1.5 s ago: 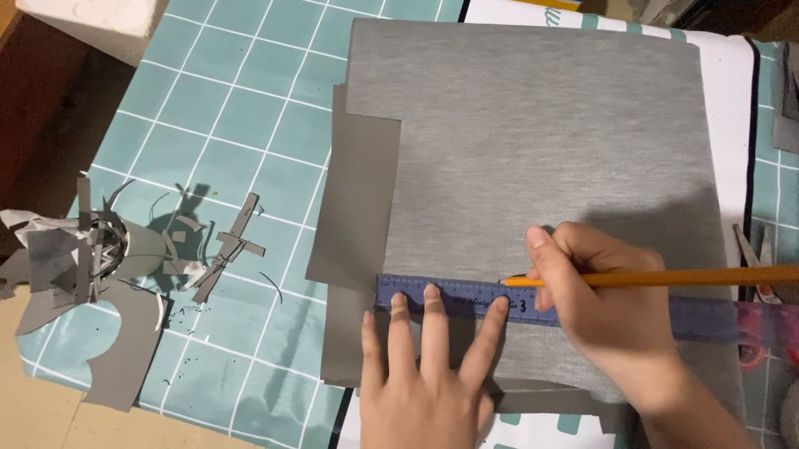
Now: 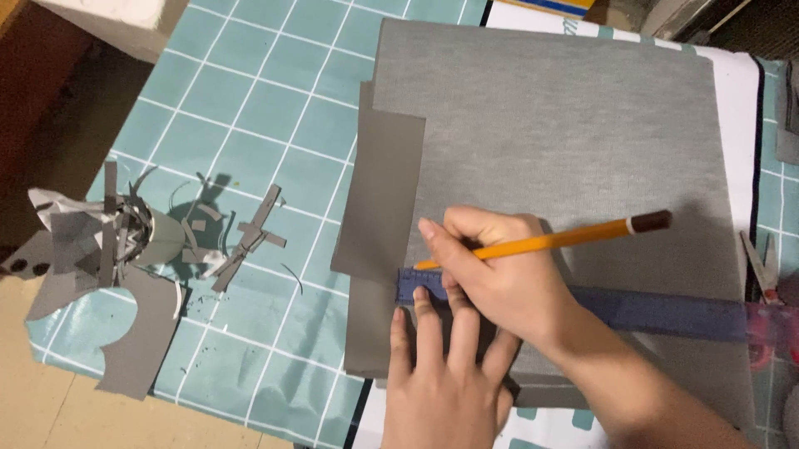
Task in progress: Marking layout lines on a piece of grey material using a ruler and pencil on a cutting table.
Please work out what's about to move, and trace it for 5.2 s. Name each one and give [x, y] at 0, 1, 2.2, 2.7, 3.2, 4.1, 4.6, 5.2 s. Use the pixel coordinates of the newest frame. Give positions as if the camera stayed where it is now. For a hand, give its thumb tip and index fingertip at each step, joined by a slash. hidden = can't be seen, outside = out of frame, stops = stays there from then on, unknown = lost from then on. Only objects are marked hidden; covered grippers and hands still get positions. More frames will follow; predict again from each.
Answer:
translucent blue ruler: [597, 307] [618, 309] [580, 307] [578, 305] [576, 305] [561, 413] [603, 439] [608, 406]
orange pencil: [544, 242] [564, 233] [678, 261] [678, 261] [678, 264] outside outside [684, 447]
left hand: [491, 367]/[513, 297] [491, 372]/[519, 301] [490, 372]/[525, 297] [487, 371]/[527, 297] [487, 369]/[527, 297] [481, 415]/[508, 403] outside outside/[482, 434]
right hand: [427, 228]/[470, 272] [443, 229]/[489, 269] [544, 244]/[593, 293] [541, 244]/[595, 291] [542, 244]/[589, 293] [566, 438]/[588, 447] outside [626, 435]/[632, 426]

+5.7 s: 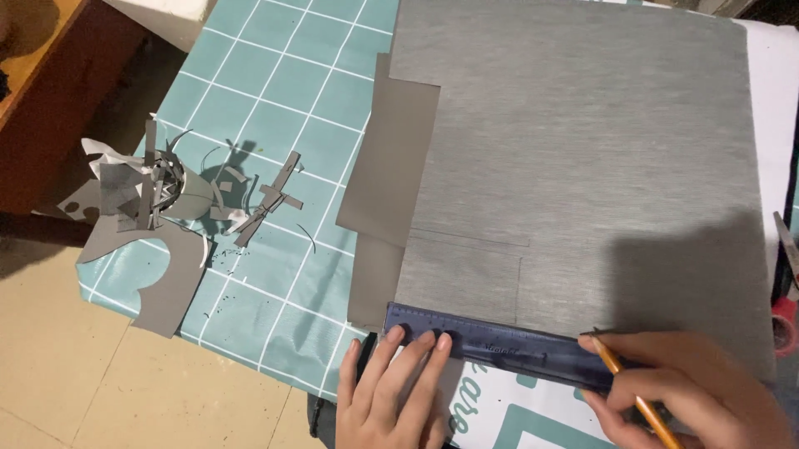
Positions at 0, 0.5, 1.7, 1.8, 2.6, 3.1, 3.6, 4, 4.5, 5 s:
orange pencil: [653, 418] [647, 416] [647, 410] [648, 412] [645, 410] [652, 406] [653, 407] [647, 398] stops
left hand: [416, 398]/[445, 340] [419, 389]/[448, 338] [433, 398]/[473, 339] [440, 405]/[474, 340] [448, 350]/[503, 334] [442, 344]/[524, 334] [440, 341]/[523, 336] [445, 343]/[522, 334] [431, 335]/[519, 333] [428, 332]/[523, 337]
right hand: [591, 390]/[614, 411] [584, 384]/[612, 410] [581, 380]/[606, 402] [586, 390]/[612, 407] [577, 383]/[595, 394] [577, 387]/[600, 393] stops

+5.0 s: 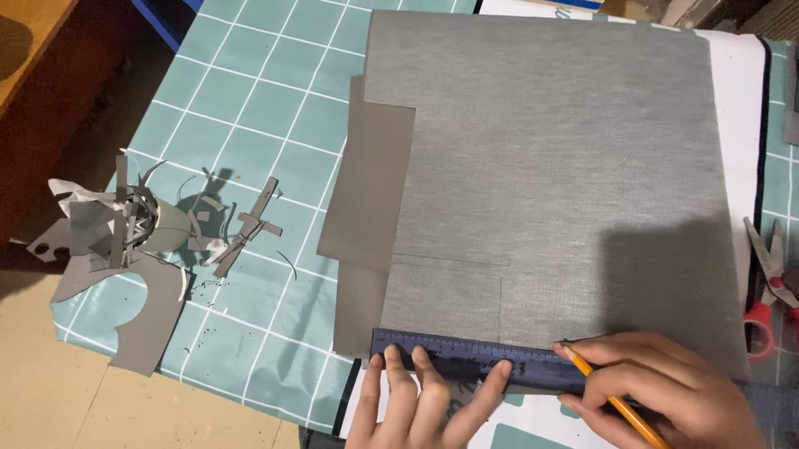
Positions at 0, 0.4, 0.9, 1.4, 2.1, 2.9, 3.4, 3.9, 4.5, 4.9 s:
translucent blue ruler: [562, 370] [565, 373] [565, 375] [584, 385] [621, 381] [637, 365] [645, 339] [652, 284] [604, 256] [590, 254]
orange pencil: [627, 412] [626, 412] [628, 413] [661, 429] [704, 399] [721, 390] [728, 361] [785, 356] [749, 351] [729, 342]
left hand: [412, 356]/[503, 359] [415, 358]/[504, 358] [419, 363]/[505, 361] [420, 403]/[427, 392] [375, 305]/[398, 263] [388, 186]/[415, 147] [350, 350]/[378, 322] outside/[521, 444] [489, 403]/[526, 358] [485, 400]/[525, 357]
right hand: [566, 399]/[586, 411] [563, 398]/[588, 411] [565, 399]/[590, 408] [589, 424]/[613, 440] [681, 438]/[663, 389] [705, 443]/[710, 435] [723, 392]/[685, 366] [700, 345]/[700, 338] [632, 317]/[656, 296] [614, 307]/[635, 284]

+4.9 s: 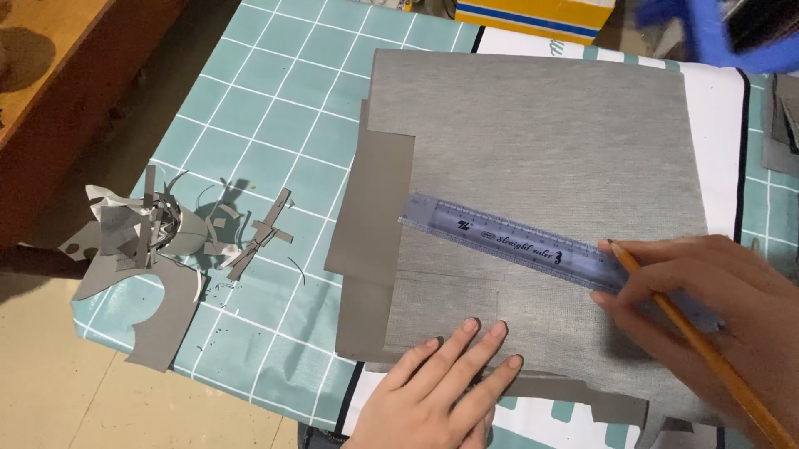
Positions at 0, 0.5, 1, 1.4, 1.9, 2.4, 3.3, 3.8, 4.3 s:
translucent blue ruler: [577, 263] [572, 274] [574, 275] [574, 265] [562, 263] [566, 266] [582, 289] [526, 209] [513, 249]
orange pencil: [699, 344] [676, 341] [674, 339] [670, 322] [655, 312] [662, 316] [681, 336] [751, 335] [756, 316]
left hand: [480, 397]/[517, 358] [480, 395]/[516, 357] [469, 383]/[494, 385] [490, 378]/[491, 388] [487, 367]/[492, 382] [466, 338]/[493, 303] [477, 337]/[494, 313] [615, 416]/[585, 320] [500, 340]/[499, 303]
right hand: [598, 312]/[617, 291] [587, 309]/[595, 303] [589, 306]/[598, 300] [589, 299]/[600, 293] [566, 295]/[581, 289] [578, 297]/[592, 294] [598, 321]/[616, 308] [554, 298]/[635, 270] [591, 215]/[617, 213]

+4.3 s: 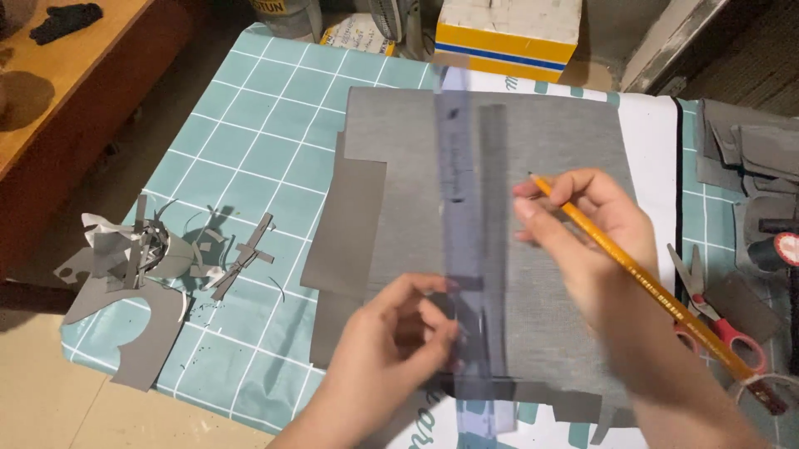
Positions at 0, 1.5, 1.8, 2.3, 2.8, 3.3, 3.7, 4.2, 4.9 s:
translucent blue ruler: [464, 249] [452, 155] [453, 151] [456, 152] [455, 151] [456, 152] [457, 152] [457, 158] [459, 150]
orange pencil: [655, 292] [561, 273] [558, 269] [560, 266] [563, 256] [569, 260] [576, 261] [590, 263] [590, 266]
left hand: [455, 330]/[454, 298] [459, 286]/[460, 179] [460, 289]/[461, 178] [461, 290]/[463, 180] [461, 290]/[464, 179] [462, 290]/[465, 181] [463, 294]/[464, 181] [459, 298]/[452, 168] [459, 299]/[454, 171]
right hand: [524, 215]/[544, 212] [506, 234]/[518, 240] [506, 236]/[519, 238] [506, 237]/[521, 236] [517, 226]/[523, 234] [526, 229]/[524, 241] [533, 217]/[539, 229] [543, 212]/[544, 228] [538, 216]/[540, 231]

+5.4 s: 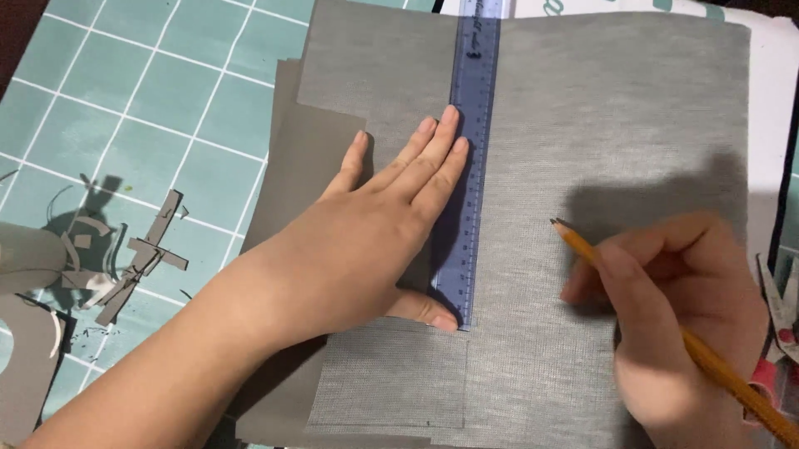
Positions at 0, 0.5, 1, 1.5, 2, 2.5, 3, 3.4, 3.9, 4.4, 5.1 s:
orange pencil: [693, 347] [686, 342] [678, 341] [654, 330] [655, 348] [648, 357] [650, 347] [648, 335] stops
right hand: [608, 238]/[612, 254] [606, 243]/[618, 259] [592, 250]/[605, 265] [609, 246]/[575, 277] [609, 283]/[606, 379] [582, 284]/[582, 370] [594, 285]/[583, 363] [603, 265]/[582, 340] [603, 251]/[588, 332] [596, 254]/[586, 336] [596, 255]/[588, 337]

